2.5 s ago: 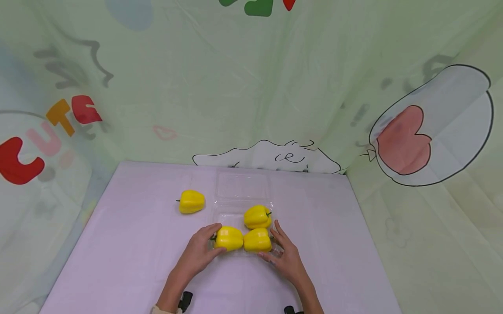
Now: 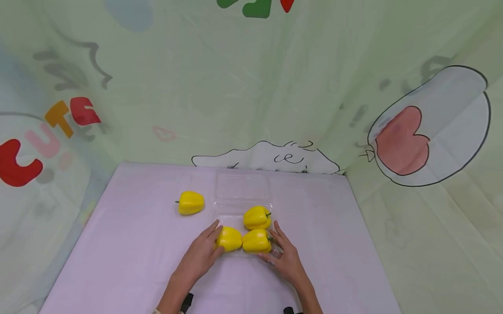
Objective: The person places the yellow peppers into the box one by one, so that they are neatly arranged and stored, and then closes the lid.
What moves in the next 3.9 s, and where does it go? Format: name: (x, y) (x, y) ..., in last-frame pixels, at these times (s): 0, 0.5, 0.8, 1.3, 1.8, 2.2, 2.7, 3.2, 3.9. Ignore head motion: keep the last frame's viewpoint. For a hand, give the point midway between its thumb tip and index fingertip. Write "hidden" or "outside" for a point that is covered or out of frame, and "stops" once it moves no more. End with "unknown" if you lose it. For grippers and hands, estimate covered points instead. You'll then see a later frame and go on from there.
yellow bell pepper: (191, 203) (191, 203) (191, 203) (192, 202) (194, 203) (194, 204) (193, 204) (200, 197) (226, 210)
left hand: (234, 236) (205, 210) (198, 204) (197, 199) (200, 202) (201, 201) (200, 202) (208, 197) (234, 208)

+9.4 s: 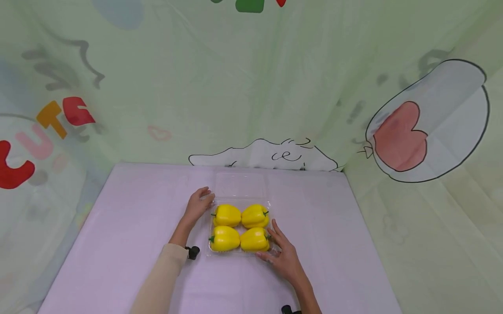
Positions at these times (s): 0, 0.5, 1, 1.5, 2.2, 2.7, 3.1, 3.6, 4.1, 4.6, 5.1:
left hand: (223, 190) (225, 191) (225, 191) (226, 189) (224, 192) (222, 202) (220, 211) (219, 223) (221, 237) stops

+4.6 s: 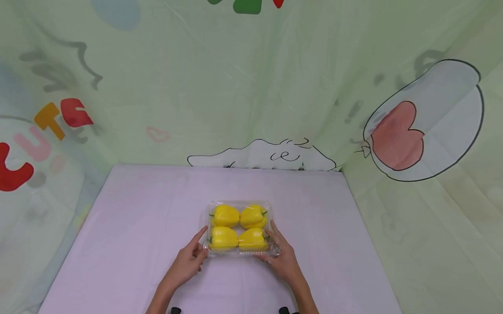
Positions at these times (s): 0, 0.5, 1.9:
right hand: (272, 241) (275, 241) (285, 242)

